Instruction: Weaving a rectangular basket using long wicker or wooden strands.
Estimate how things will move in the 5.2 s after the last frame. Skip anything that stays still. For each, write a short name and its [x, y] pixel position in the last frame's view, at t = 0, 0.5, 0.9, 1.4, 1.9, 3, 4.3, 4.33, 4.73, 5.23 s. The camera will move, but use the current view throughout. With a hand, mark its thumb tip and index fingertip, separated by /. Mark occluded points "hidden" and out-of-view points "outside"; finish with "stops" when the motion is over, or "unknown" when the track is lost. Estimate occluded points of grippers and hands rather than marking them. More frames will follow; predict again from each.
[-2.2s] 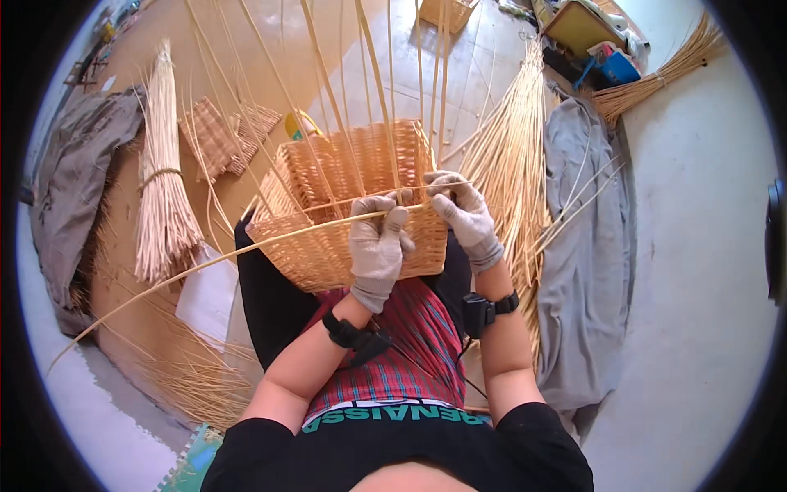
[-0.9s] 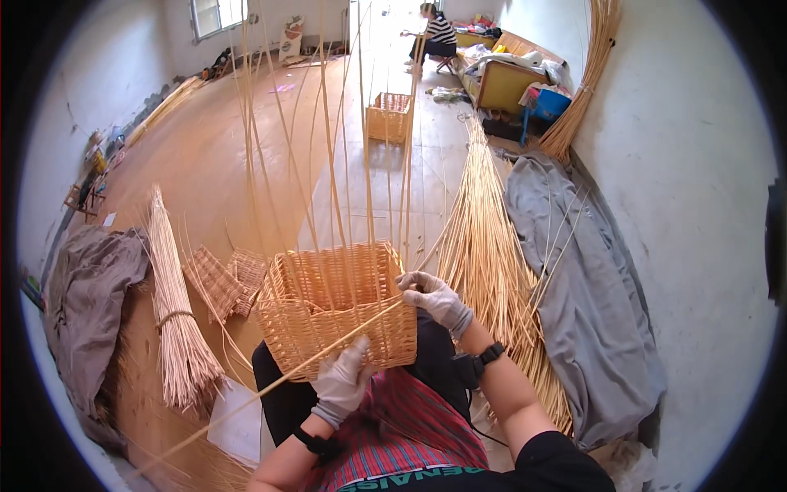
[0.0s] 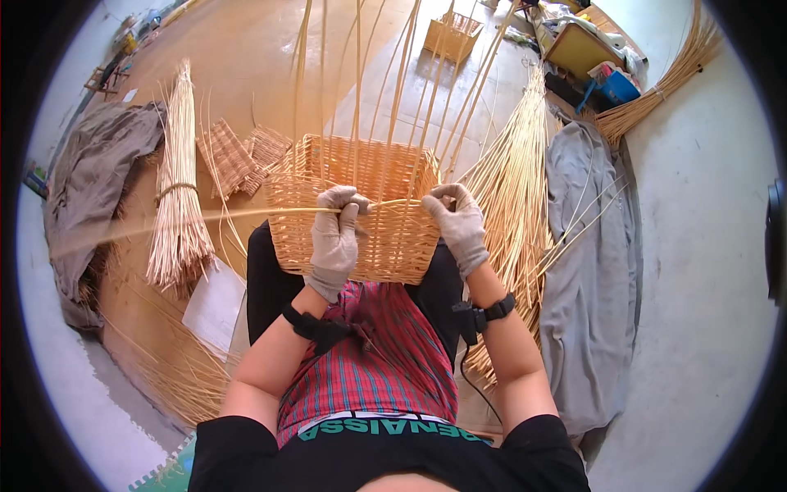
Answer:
long wicker weaving strand: [240, 214] [254, 226] [254, 226] [238, 218] [193, 180] [379, 165] [569, 184] [568, 177] [535, 218] [443, 117]
left hand: [355, 203]/[353, 188] [303, 218]/[290, 207] [300, 241]/[273, 226] [348, 201]/[348, 197] [350, 198]/[348, 196] [382, 177]/[383, 178] [384, 211]/[390, 186] [383, 211]/[390, 187] [384, 208]/[395, 190] [407, 202]/[410, 190]
right hand: [425, 202]/[435, 196] [427, 269]/[446, 243] [432, 247]/[451, 226] [407, 232]/[401, 216] [372, 199]/[375, 178] [367, 206]/[387, 160] [440, 193]/[441, 191] [437, 191]/[438, 189] [448, 206]/[447, 205] [422, 167]/[429, 156]

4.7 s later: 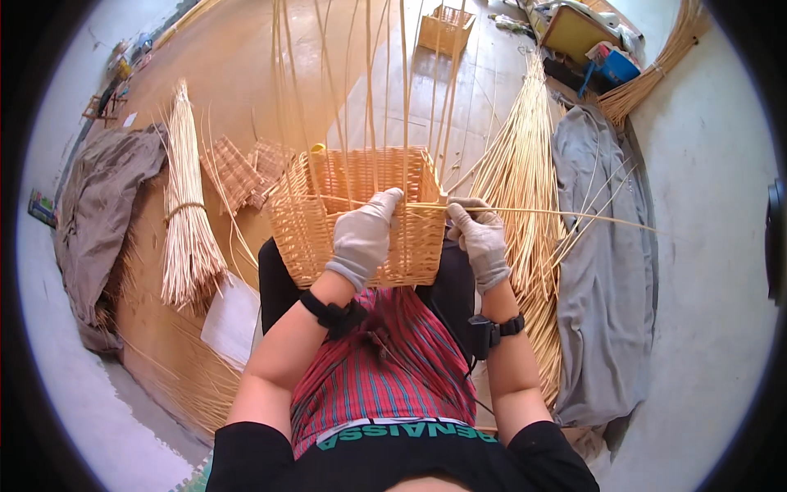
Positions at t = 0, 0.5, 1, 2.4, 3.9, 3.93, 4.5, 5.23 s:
long wicker weaving strand: [541, 212] [438, 116] [417, 119] [371, 135] [394, 83] [397, 79] [257, 171] [442, 179]
left hand: [389, 213]/[398, 193] [411, 205]/[413, 193] [364, 167]/[362, 157] [384, 177]/[386, 177] [390, 143]/[390, 144] [396, 139]/[396, 140] [361, 187]/[366, 182] [407, 253]/[394, 216]
right hand: [453, 205]/[452, 205] [423, 167]/[429, 155] [393, 183]/[384, 174] [418, 158]/[432, 121] [419, 197]/[445, 191] [422, 194]/[449, 188] [415, 200]/[438, 198] [499, 213]/[493, 210]

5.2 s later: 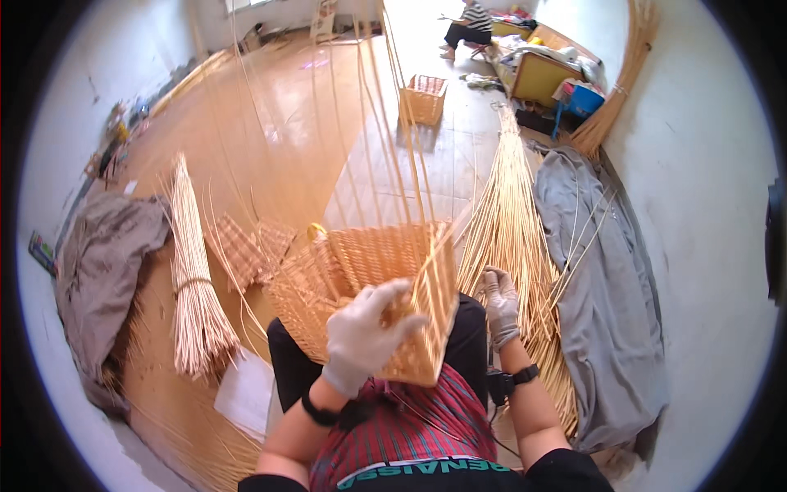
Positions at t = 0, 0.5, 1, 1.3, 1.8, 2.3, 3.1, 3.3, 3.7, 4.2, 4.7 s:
unfinished wicker basket with upright stakes: [366, 295] [381, 308] [379, 308] [379, 311] [380, 309] [386, 309] [380, 310] [379, 311] [374, 312] [373, 305] [367, 299]
long wicker weaving strand: [437, 252] [437, 252] [428, 294] [510, 276] [527, 245] [337, 265] [322, 253] [349, 277] [301, 285] [211, 317] [220, 288]
left hand: [415, 317]/[400, 288] [329, 292]/[331, 282] [352, 288]/[343, 294] [346, 288]/[339, 299] [350, 287]/[337, 294] [345, 290]/[336, 293] [345, 280]/[341, 288] [346, 277]/[338, 286] [371, 311]/[344, 289] [279, 295]/[284, 289] [282, 286]/[287, 280]
right hand: [490, 270]/[485, 269] [437, 316]/[454, 298] [387, 302]/[402, 280] [379, 296]/[389, 279] [381, 276]/[400, 270] [339, 266]/[334, 246] [392, 301]/[395, 280] [392, 302]/[396, 282] [395, 313]/[397, 288] [379, 313]/[377, 309] [327, 293]/[327, 283]

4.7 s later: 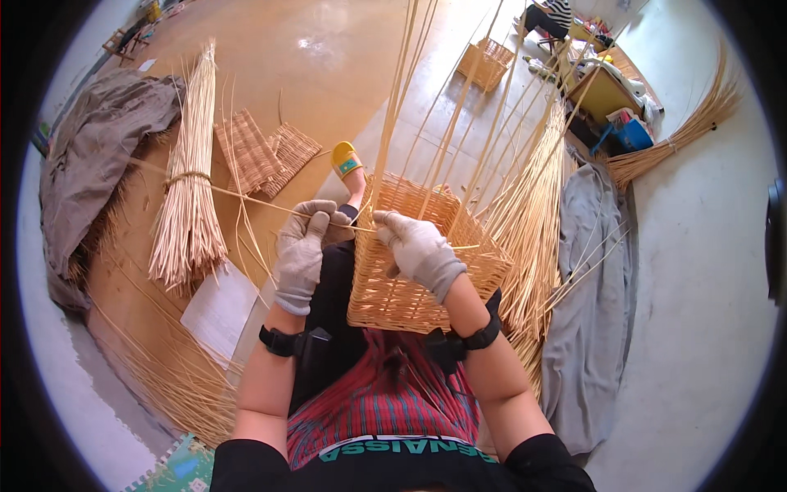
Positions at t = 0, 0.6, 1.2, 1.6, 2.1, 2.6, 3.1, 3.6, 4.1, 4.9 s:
unfinished wicker basket with upright stakes: [421, 256] [429, 267] [443, 281] [451, 298] [436, 293] [428, 259] [420, 257] [434, 257] [418, 260] [417, 263]
long wicker weaving strand: [252, 199] [315, 189] [371, 200] [316, 300] [404, 381] [453, 382] [472, 373] [334, 213] [464, 232] [460, 249]
left hand: [322, 213]/[330, 207] [355, 200]/[360, 197] [377, 214]/[391, 227] [402, 317]/[404, 296] [435, 344]/[452, 296] [464, 304]/[494, 264] [496, 329]/[508, 316] [450, 247]/[453, 250] [461, 229]/[464, 216] [425, 235]/[424, 227]
right hand: [377, 236]/[375, 222] [382, 234]/[390, 231] [437, 282]/[430, 265] [486, 306]/[476, 294] [484, 317]/[472, 307] [506, 277]/[491, 269] [504, 267]/[486, 263] [504, 265]/[488, 260] [471, 259]/[466, 254] [505, 245]/[520, 225]

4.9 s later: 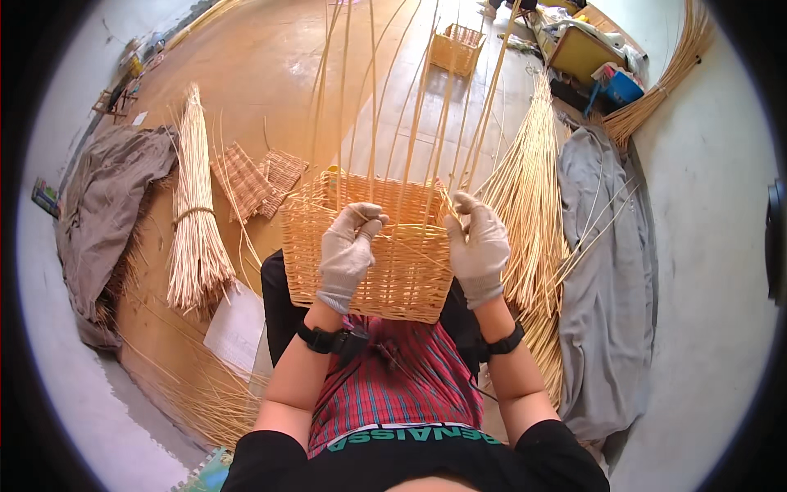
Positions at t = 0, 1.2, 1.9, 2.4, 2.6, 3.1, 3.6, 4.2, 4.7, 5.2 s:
unfinished wicker basket with upright stakes: [371, 246] [372, 247] [389, 247] [393, 264] [387, 263] [380, 257] [394, 258] [391, 261] [395, 267] [391, 269]
long wicker weaving strand: [412, 226] [487, 223] [461, 213] [442, 224] [410, 217] [403, 221] [372, 278] [395, 223] [387, 223] hidden
left hand: [378, 219]/[376, 212] [428, 251]/[441, 219] [441, 253]/[432, 238] [363, 218]/[348, 220] [360, 218]/[338, 223] [363, 217]/[343, 223] [363, 218]/[345, 221] [364, 218]/[346, 221] [364, 219]/[348, 222] [370, 216]/[351, 219]
right hand: [457, 213]/[469, 190] [481, 223]/[481, 220] [465, 211]/[458, 209] [414, 222]/[416, 224] [406, 213]/[416, 207] [422, 216]/[430, 207] [369, 241]/[363, 228] [411, 223]/[429, 200] [412, 217]/[410, 203] [422, 231]/[412, 216]

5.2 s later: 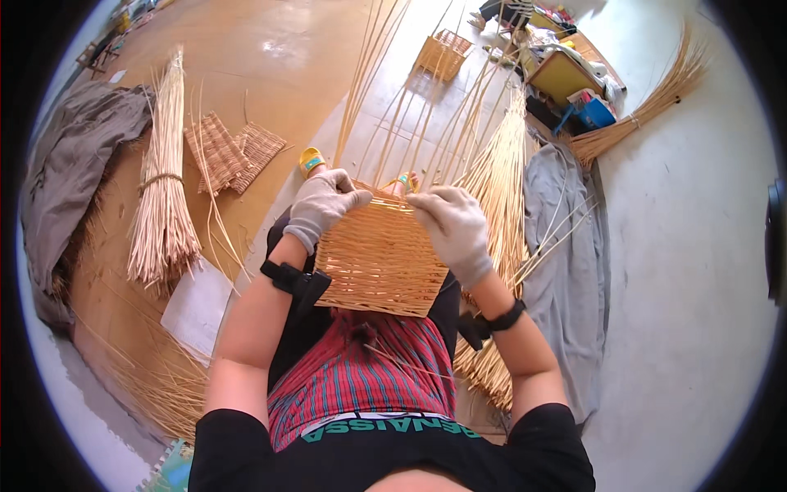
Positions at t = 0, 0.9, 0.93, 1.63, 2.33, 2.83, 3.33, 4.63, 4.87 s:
unfinished wicker basket with upright stakes: [384, 252] [364, 245] [357, 241] [328, 224] [367, 237] [379, 231] stops
small blue tape measure: hidden hidden hidden [404, 330] [413, 319] [427, 300] [395, 320] [385, 345] [370, 341]
left hand: [370, 198]/[348, 199] [318, 185]/[316, 181] [313, 181]/[312, 178] [299, 157]/[284, 164] [322, 193]/[345, 170] [412, 281]/[414, 287] [368, 270]/[366, 278] [343, 179]/[342, 146] [327, 189]/[327, 172]
right hand: [425, 217]/[418, 202] [475, 293]/[479, 280] [472, 303]/[473, 292] [405, 345]/[402, 340] [418, 333]/[423, 331] [420, 299]/[425, 278] [391, 322]/[390, 291] [384, 316]/[376, 323] [366, 311]/[359, 321]

